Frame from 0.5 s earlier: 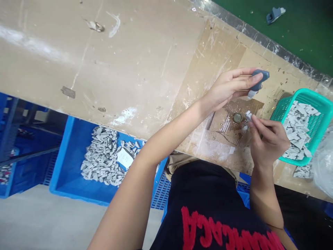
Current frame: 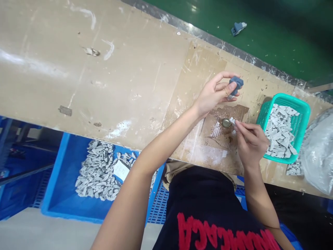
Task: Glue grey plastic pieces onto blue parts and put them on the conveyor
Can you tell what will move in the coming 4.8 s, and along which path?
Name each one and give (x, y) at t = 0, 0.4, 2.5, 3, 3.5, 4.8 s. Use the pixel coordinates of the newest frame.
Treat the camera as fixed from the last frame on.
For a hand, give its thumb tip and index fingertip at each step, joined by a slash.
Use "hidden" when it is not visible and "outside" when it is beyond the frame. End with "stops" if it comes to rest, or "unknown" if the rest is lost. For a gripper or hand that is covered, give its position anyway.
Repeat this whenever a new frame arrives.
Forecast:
blue plastic part with white tip: (236, 85) (250, 113) hidden hidden hidden hidden
small grey plastic piece: (233, 121) (275, 118) hidden hidden hidden hidden
blue plastic part with white tip: hidden hidden outside outside (233, 90) (250, 131)
left hand: (241, 84)/(239, 79) (250, 120)/(252, 108) outside (185, 7)/(190, 1) (235, 91)/(231, 85) (261, 144)/(249, 137)
right hand: (237, 127)/(237, 120) (273, 126)/(289, 116) unknown

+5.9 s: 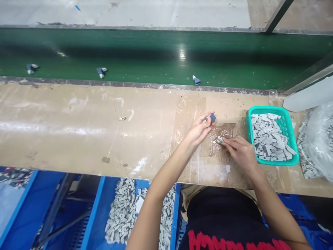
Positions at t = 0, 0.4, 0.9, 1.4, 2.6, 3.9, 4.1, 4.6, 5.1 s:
blue plastic part with white tip: (212, 118) (212, 121) (219, 120) (234, 134) (253, 136) (256, 68) (270, 62) stops
small grey plastic piece: (220, 140) (223, 137) (223, 138) (235, 134) (233, 130) hidden hidden hidden hidden
blue plastic part with white tip: (196, 80) (196, 80) (196, 80) (196, 80) (196, 80) (152, 77) (177, 99) (224, 125) (236, 139)
left hand: (214, 122)/(213, 113) (218, 123)/(214, 114) (222, 126)/(216, 118) (230, 143)/(228, 132) (229, 130)/(228, 132) (158, 81)/(154, 78) (181, 102)/(173, 100) (222, 125)/(216, 123) (234, 141)/(235, 140)
right hand: (224, 142)/(220, 141) (228, 142)/(221, 138) (230, 143)/(223, 138) (239, 139)/(241, 132) (239, 132)/(230, 122) (227, 78)/(226, 78) (244, 84)/(241, 81) (257, 127)/(252, 125) (252, 140)/(248, 133)

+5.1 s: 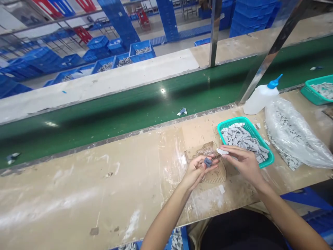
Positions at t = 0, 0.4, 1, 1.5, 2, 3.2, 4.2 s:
blue plastic part with white tip: (208, 162) (207, 163) (174, 153) (170, 156) (173, 156) (174, 159) (191, 166)
small grey plastic piece: (222, 151) (219, 155) (204, 160) (202, 161) (202, 161) (204, 161) (200, 161)
left hand: (207, 164)/(211, 160) (211, 168)/(213, 161) (186, 152)/(185, 146) (185, 151)/(185, 147) (187, 151)/(186, 147) (187, 152)/(190, 151) (205, 166)/(203, 159)
right hand: (224, 156)/(219, 150) (216, 160)/(215, 154) (210, 162)/(205, 158) (208, 165)/(203, 163) (208, 164)/(203, 162) (210, 165)/(202, 162) (211, 164)/(200, 160)

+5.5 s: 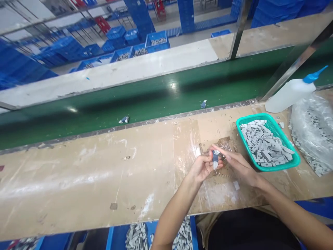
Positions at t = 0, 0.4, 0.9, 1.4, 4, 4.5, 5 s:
blue plastic part with white tip: (215, 159) (187, 111) (132, 111) stops
blue plastic part with white tip: (203, 105) (203, 105) (201, 112) (199, 119) (189, 134) hidden hidden
blue plastic part with white tip: hidden hidden hidden (225, 90) (225, 90) (225, 90) (208, 95)
left hand: (216, 151)/(218, 156) (187, 112)/(184, 111) (195, 105)/(192, 101) (195, 121)/(186, 117) (181, 134)/(178, 130) unknown
right hand: (223, 155)/(211, 145) (243, 180)/(233, 173) (263, 185)/(261, 172) (272, 186)/(277, 173) (267, 129)/(259, 125) (261, 136)/(254, 130) unknown

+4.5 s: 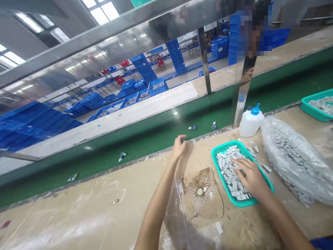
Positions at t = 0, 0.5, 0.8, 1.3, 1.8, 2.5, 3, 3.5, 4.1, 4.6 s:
blue plastic part with white tip: hidden hidden hidden hidden hidden (165, 176) (174, 175) (174, 176) (176, 175) hidden
blue plastic part with white tip: (192, 128) (187, 131) (194, 134) hidden hidden (203, 148) stops
blue plastic part with white tip: (214, 126) (214, 126) (214, 126) (201, 131) (203, 146) (207, 147) stops
blue plastic part with white tip: hidden hidden hidden hidden (206, 123) (206, 123) (206, 123) (206, 123) (206, 123) (198, 127)
small grey plastic piece: hidden hidden hidden hidden hidden hidden (248, 190) (232, 201) (225, 184) (225, 186)

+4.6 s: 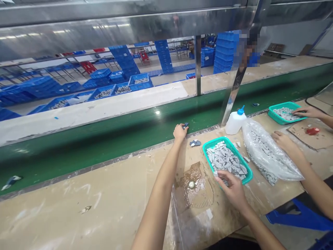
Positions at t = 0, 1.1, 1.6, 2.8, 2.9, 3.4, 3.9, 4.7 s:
blue plastic part with white tip: hidden (180, 167) (176, 172) (173, 168) (173, 168) (174, 168) (187, 180) (190, 179)
blue plastic part with white tip: (186, 126) (184, 141) stops
small grey plastic piece: (216, 174) (216, 169) (196, 179) (189, 185) (189, 185) (192, 180) (195, 175) (188, 176)
left hand: (187, 128)/(186, 126) (184, 171)/(182, 160) (179, 177)/(178, 170) (173, 170)/(175, 166) (173, 169)/(175, 166) (174, 169)/(177, 166) (189, 187)/(188, 178) (193, 187)/(191, 176)
right hand: (217, 177)/(215, 174) (216, 175)/(215, 170) (197, 183)/(195, 177) (194, 186)/(189, 184) (194, 186)/(189, 183) (194, 183)/(191, 178) (199, 177)/(194, 173) (196, 178)/(185, 175)

